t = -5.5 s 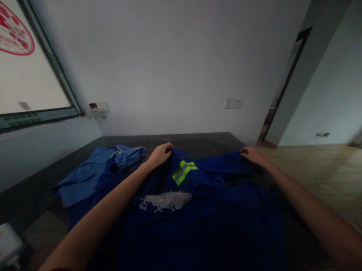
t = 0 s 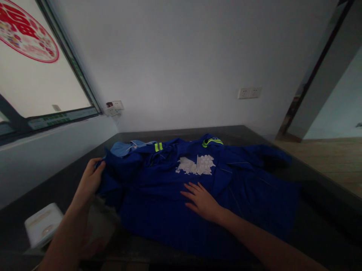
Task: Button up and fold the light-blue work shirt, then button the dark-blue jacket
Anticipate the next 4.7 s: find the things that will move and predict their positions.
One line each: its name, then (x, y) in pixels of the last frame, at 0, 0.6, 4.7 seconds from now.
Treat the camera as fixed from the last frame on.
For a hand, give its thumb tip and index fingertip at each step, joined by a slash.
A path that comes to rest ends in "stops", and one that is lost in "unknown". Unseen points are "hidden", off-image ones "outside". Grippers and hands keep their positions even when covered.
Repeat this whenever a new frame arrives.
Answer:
dark-blue jacket with reflective stripes: (192, 187) (194, 188) (184, 187)
left hand: (108, 162)/(108, 161) (151, 209)/(155, 201) (139, 161)/(139, 161)
right hand: (186, 206)/(181, 193) (192, 190)/(190, 178) (193, 155)/(192, 152)

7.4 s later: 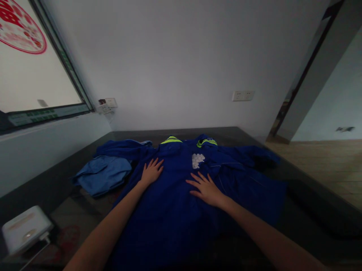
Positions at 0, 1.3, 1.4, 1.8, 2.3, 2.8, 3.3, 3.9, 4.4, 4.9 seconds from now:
dark-blue jacket with reflective stripes: (184, 187) (190, 187) (190, 188) (188, 186) (193, 193) (191, 191) (191, 190) (188, 185) (184, 187) (183, 173)
left hand: (163, 167)/(163, 160) (185, 179)/(187, 170) (183, 178)/(185, 168) (178, 176)/(180, 167) (181, 185)/(184, 174) (185, 178)/(190, 174) (212, 154)/(210, 151) (190, 145)/(193, 144) (184, 145)/(187, 144) (177, 140)/(176, 139)

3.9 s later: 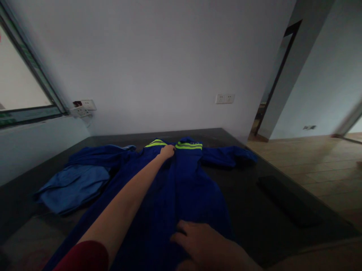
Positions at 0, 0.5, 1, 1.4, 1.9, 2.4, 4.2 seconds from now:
dark-blue jacket with reflective stripes: (170, 192) (167, 194) (167, 178) (166, 178) (166, 174) (167, 177) (161, 195)
left hand: (174, 149)/(177, 148) (168, 149)/(171, 148) (162, 144)/(161, 143) (161, 148)/(157, 144) (155, 128)/(156, 130) (163, 144)/(167, 143) (101, 210)/(99, 214)
right hand: outside/(172, 241) (177, 162)/(173, 161) (169, 168)/(167, 164) (169, 167)/(167, 163) (172, 161)/(170, 160) (171, 162)/(169, 161) (213, 186)/(213, 188)

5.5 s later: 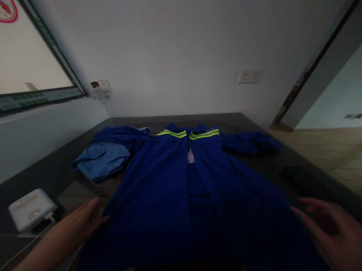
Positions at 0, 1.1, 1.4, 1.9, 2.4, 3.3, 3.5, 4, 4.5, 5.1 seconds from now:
dark-blue jacket with reflective stripes: (187, 181) (188, 178) (186, 178) (187, 178) (187, 179) (185, 190) (184, 191) (184, 188) stops
left hand: (110, 217)/(105, 215) (178, 201)/(187, 188) (176, 193)/(183, 182) (181, 198)/(187, 200) (164, 186)/(173, 179) (153, 232)/(166, 214) (150, 239)/(163, 218) (180, 149)/(183, 146) (185, 152)/(185, 150) (182, 151)/(184, 150)
right hand: (291, 213)/(291, 204) (193, 201)/(189, 190) (195, 254)/(184, 233) (192, 269)/outside (225, 195)/(218, 187) (232, 226)/(228, 204) (234, 213)/(229, 202) (195, 153)/(188, 149) (192, 149)/(190, 148) (188, 146)/(186, 146)

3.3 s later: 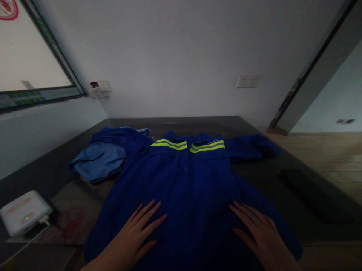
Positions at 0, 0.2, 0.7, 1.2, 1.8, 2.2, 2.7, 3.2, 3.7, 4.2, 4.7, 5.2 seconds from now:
left hand: (153, 236)/(167, 217) (150, 242)/(163, 221) (180, 150)/(183, 148) (185, 154)/(185, 152) (183, 153)/(184, 152) (184, 153)/(184, 153) (185, 150)/(185, 149) stops
right hand: (233, 228)/(228, 206) (235, 216)/(230, 204) (196, 155)/(188, 151) (192, 150)/(190, 150) (188, 148)/(186, 148) (191, 150)/(188, 150) (194, 145)/(190, 144) (190, 148)/(187, 148) (189, 151)/(187, 150) (189, 149)/(187, 149) (189, 148)/(190, 145) (188, 149)/(187, 150)

